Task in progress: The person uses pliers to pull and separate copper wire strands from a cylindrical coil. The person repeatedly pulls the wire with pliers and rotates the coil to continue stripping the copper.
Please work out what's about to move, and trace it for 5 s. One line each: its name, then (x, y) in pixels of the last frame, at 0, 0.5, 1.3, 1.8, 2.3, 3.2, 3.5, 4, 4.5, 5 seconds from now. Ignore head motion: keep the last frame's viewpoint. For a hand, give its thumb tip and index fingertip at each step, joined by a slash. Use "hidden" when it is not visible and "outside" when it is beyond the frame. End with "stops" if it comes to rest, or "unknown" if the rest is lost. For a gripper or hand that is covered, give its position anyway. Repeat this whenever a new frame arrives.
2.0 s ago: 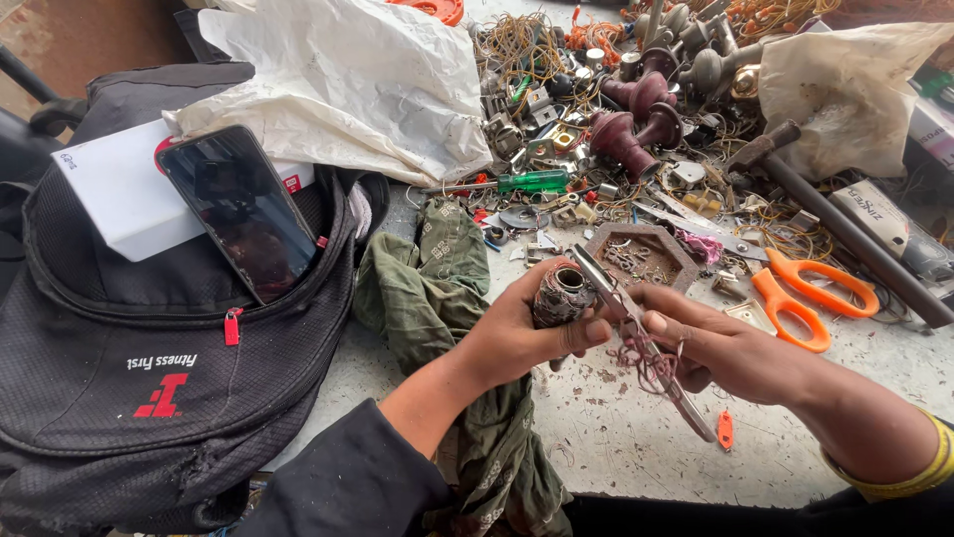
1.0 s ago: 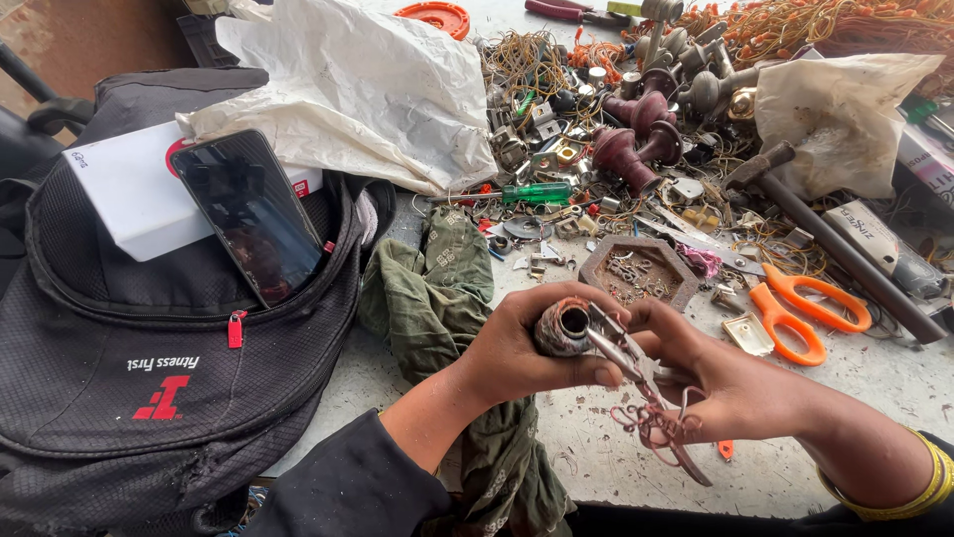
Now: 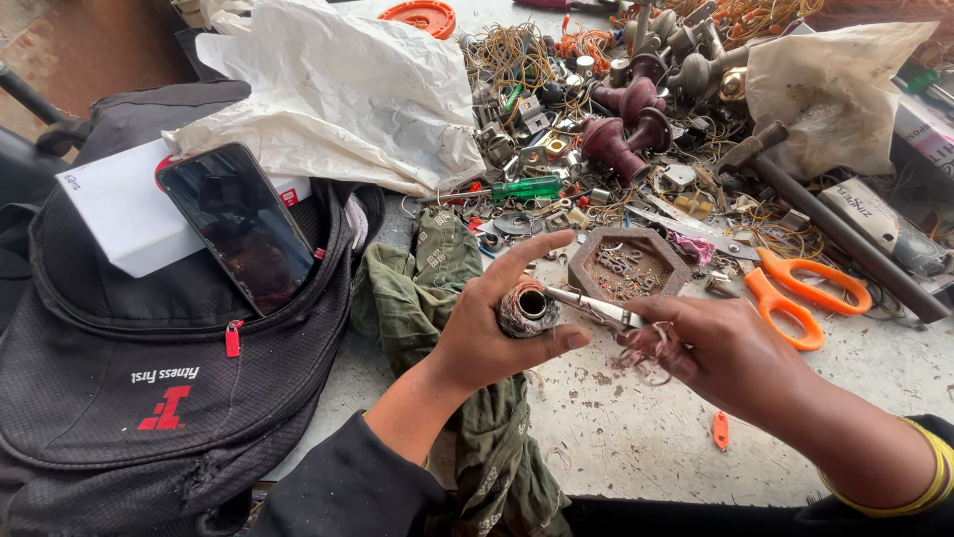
cylindrical copper wire coil: (526, 310) (516, 310) (535, 280) (548, 300) (546, 280) (529, 308) (530, 309) (536, 319) (554, 332) (521, 315)
metal needle-nose pliers: (620, 318) (597, 335) (630, 296) (630, 309) (623, 305) (609, 332) (601, 333) (598, 340) (616, 360) (588, 304)
tangled copper wire strand: (647, 352) (630, 269) (628, 268) (647, 359) (657, 256) (596, 370) (602, 371) (600, 417) (615, 446) (596, 357)
left hand: (583, 350)/(562, 236) (571, 332)/(577, 276) (565, 320)/(534, 267) (518, 265)/(574, 276) (535, 267)/(552, 240) (498, 248)/(562, 279) (507, 256)/(563, 286) (525, 294)/(566, 295) (583, 332)/(584, 333) (516, 266)/(535, 276)
right hand: (645, 345)/(624, 307) (607, 422)/(607, 335) (643, 324)/(642, 300) (653, 333)/(622, 368) (641, 313)/(604, 316) (629, 336)/(597, 324) (633, 349)/(603, 317) (631, 342)/(615, 344) (614, 324)/(604, 327) (617, 359)/(591, 271)

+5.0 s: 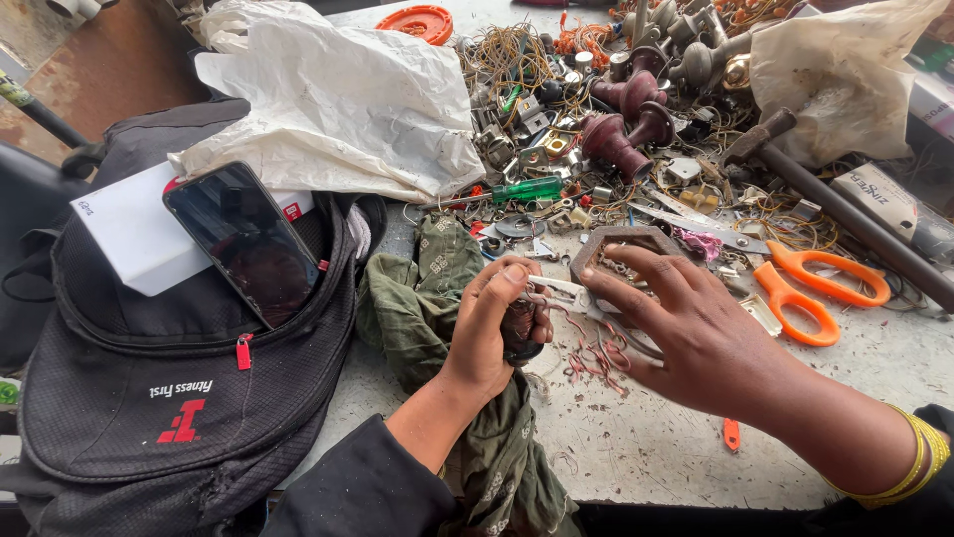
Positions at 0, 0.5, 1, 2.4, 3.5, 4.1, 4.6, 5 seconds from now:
cylindrical copper wire coil: (522, 319) (516, 297) (522, 293) (506, 355) (516, 309) (501, 325) (495, 306) (505, 306)
metal needle-nose pliers: (589, 306) (584, 301) (602, 299) (593, 408) (615, 305) (584, 366) (561, 334) (604, 298)
tangled copper wire strand: (599, 359) (619, 369) (636, 359) (642, 367) (592, 326) (616, 420) (632, 313) (652, 294)
left hand: (514, 270)/(534, 279) (555, 312)/(538, 280) (575, 320)/(533, 228) (569, 403)/(595, 307) (580, 360)/(567, 255) (551, 388)/(566, 286) (545, 322)/(533, 286) (571, 323)/(545, 254)
right hand: (622, 360)/(589, 273) (612, 348)/(579, 263) (616, 329)/(592, 261) (631, 443)/(600, 470) (630, 330)/(629, 283) (606, 385)/(600, 420) (580, 414)/(577, 332) (629, 332)/(613, 263)

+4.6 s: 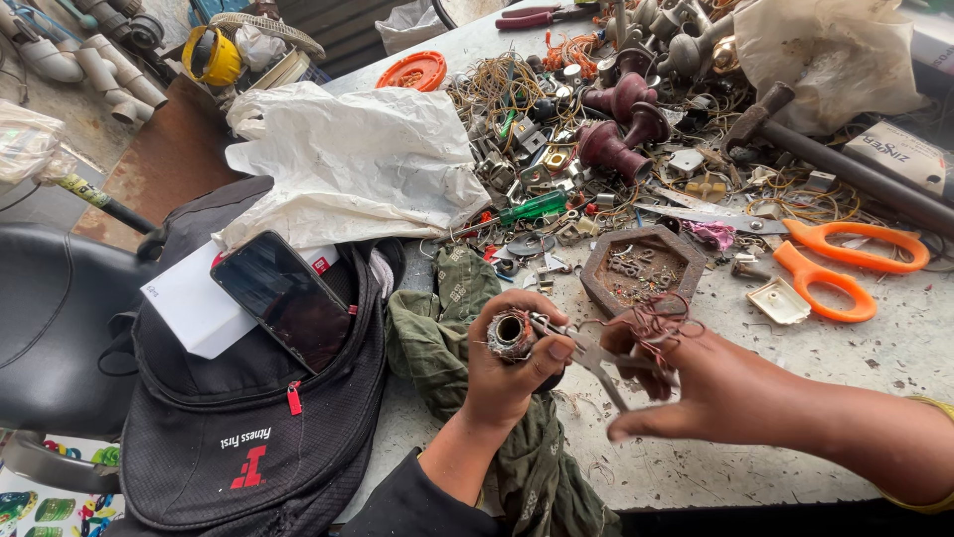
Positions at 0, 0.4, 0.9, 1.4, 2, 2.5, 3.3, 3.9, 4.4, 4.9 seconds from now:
cylindrical copper wire coil: (513, 337) (522, 336) (527, 353) (541, 336) (526, 322) (397, 197) (504, 253) (512, 244) (515, 277) (502, 275)
metal needle-nose pliers: (587, 354) (617, 315) (624, 360) (627, 350) (608, 339) (625, 169) (692, 296) (697, 287) (735, 316) (601, 340)
tangled copper wire strand: (656, 324) (664, 305) (623, 316) (634, 290) (617, 275) hidden hidden hidden (556, 301) (545, 263)
left hand: (560, 347)/(548, 313) (586, 344)/(554, 280) (585, 374)/(585, 278) (597, 361)/(578, 271) (560, 315)/(546, 292) (426, 179)/(408, 186) (517, 232)/(517, 228) (538, 249)/(514, 223) (519, 296)/(531, 250) (508, 285)/(499, 251)
right hand: (616, 432)/(605, 350) (651, 344)/(617, 281) (640, 381)/(626, 397) (631, 384)/(622, 392) (614, 372)/(582, 352) (612, 228)/(599, 205) (683, 292)/(644, 291) (708, 313)/(668, 310) (683, 312)/(643, 299) (615, 360)/(578, 344)

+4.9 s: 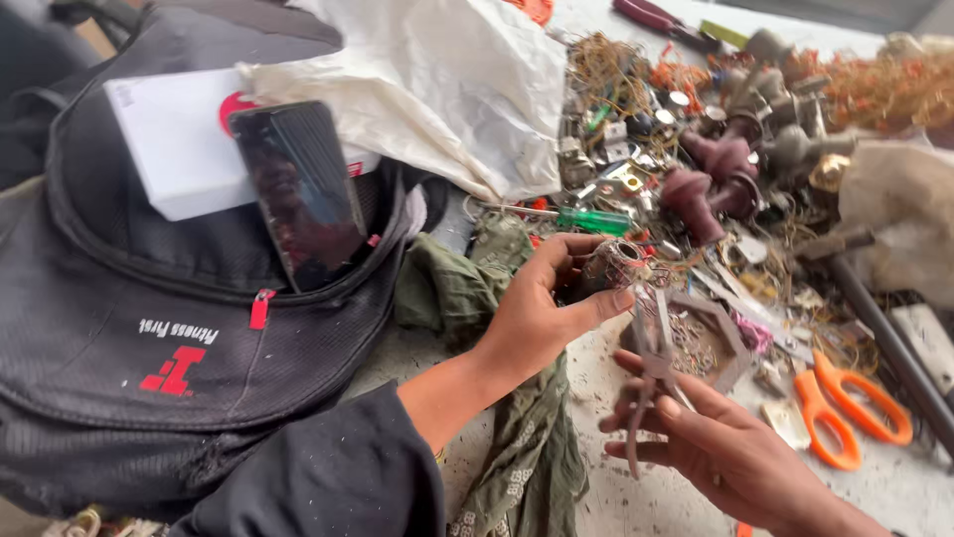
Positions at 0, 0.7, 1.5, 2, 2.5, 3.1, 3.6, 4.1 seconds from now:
cylindrical copper wire coil: (610, 270) (637, 275) (650, 310) (656, 317) (644, 336) (614, 310) (631, 315) (625, 318)
metal needle-nose pliers: (656, 370) (670, 363) (675, 354) (714, 338) (711, 330) (684, 321) (687, 315) (668, 328)
tangled copper wire strand: (671, 283) (691, 298) (710, 312) (748, 320) (802, 324) (787, 317) (775, 311) (757, 330)
left hand: (623, 287)/(610, 241) (653, 307)/(650, 241) (666, 349)/(665, 276) (685, 345)/(672, 290) (664, 326)/(665, 327) (616, 279)/(635, 282) (662, 328)/(650, 287) (660, 336)/(655, 308)
right hand: (672, 399)/(620, 360) (679, 395)/(640, 349) (685, 392)/(654, 329) (722, 386)/(735, 311) (722, 368)/(724, 295) (697, 375)/(701, 314) (696, 379)/(703, 317) (678, 386)/(691, 334)

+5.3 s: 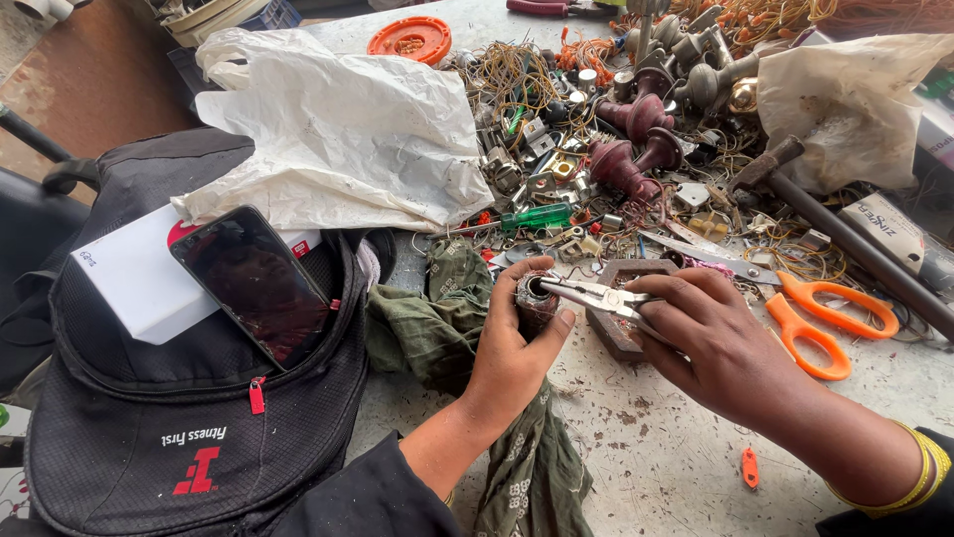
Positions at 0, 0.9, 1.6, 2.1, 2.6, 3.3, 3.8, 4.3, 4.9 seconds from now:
cylindrical copper wire coil: (535, 304) (540, 298) (539, 295) (530, 313) (522, 321) (532, 320) (549, 327) (539, 345) (540, 340)
metal needle-nose pliers: (614, 303) (622, 300) (623, 306) (615, 339) (604, 356) (621, 303) (638, 314) (626, 355) (614, 371)
tangled copper wire strand: hidden hidden hidden (598, 275) hidden hidden hidden (605, 454) (687, 358)
left hand: (574, 315)/(552, 262) (576, 311)/(559, 254) (571, 310)/(547, 255) (591, 349)/(561, 273) (571, 324)/(562, 313) (595, 334)/(563, 307) (603, 371)/(569, 323) (573, 406)/(562, 348) (583, 365)/(579, 318)
right hand: (638, 346)/(643, 322) (656, 336)/(655, 312) (630, 350)/(643, 293) (633, 374)/(619, 385) (641, 366)/(603, 409) (665, 328)/(653, 274) (661, 343)/(661, 296) (638, 378)/(634, 399) (643, 376)/(640, 438)

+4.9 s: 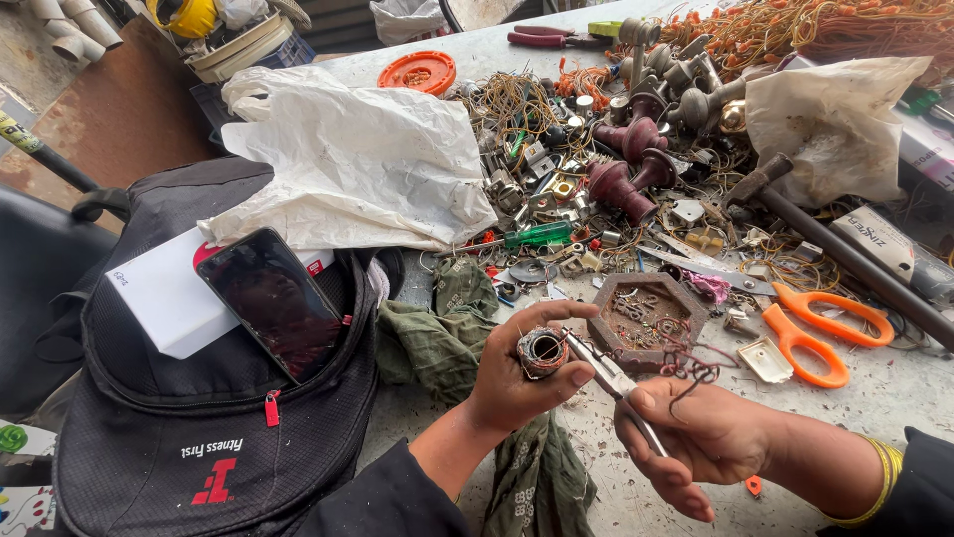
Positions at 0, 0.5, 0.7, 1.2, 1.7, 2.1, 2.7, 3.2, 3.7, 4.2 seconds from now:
cylindrical copper wire coil: (543, 352) (546, 351) (549, 346) (547, 344) (545, 328) (534, 332) (530, 334) (512, 307) (529, 326) (527, 333)
metal needle-nose pliers: (616, 383) (615, 330) (619, 332) (626, 353) (628, 346) (622, 358) (622, 359) (645, 318) (610, 365) (626, 354)
tangled copper wire strand: (686, 370) (662, 310) (666, 285) (659, 271) (672, 262) (648, 275) hidden hidden hidden hidden
left hand: (584, 376)/(581, 331) (604, 364)/(573, 312) (618, 370)/(567, 294) (599, 384)/(558, 265) (573, 325)/(555, 319) (574, 350)/(559, 348) (573, 344)/(556, 331) (565, 323)/(538, 334) (579, 332)/(552, 321) (569, 337)/(551, 319)
right hand: (644, 388)/(642, 449) (639, 365)/(629, 311) (638, 358)/(632, 311) (629, 381)/(622, 347) (630, 378)/(628, 337) (621, 382)/(616, 382) (624, 385)/(609, 345) (656, 346)/(644, 295) (633, 390)/(602, 333) (628, 381)/(619, 327)

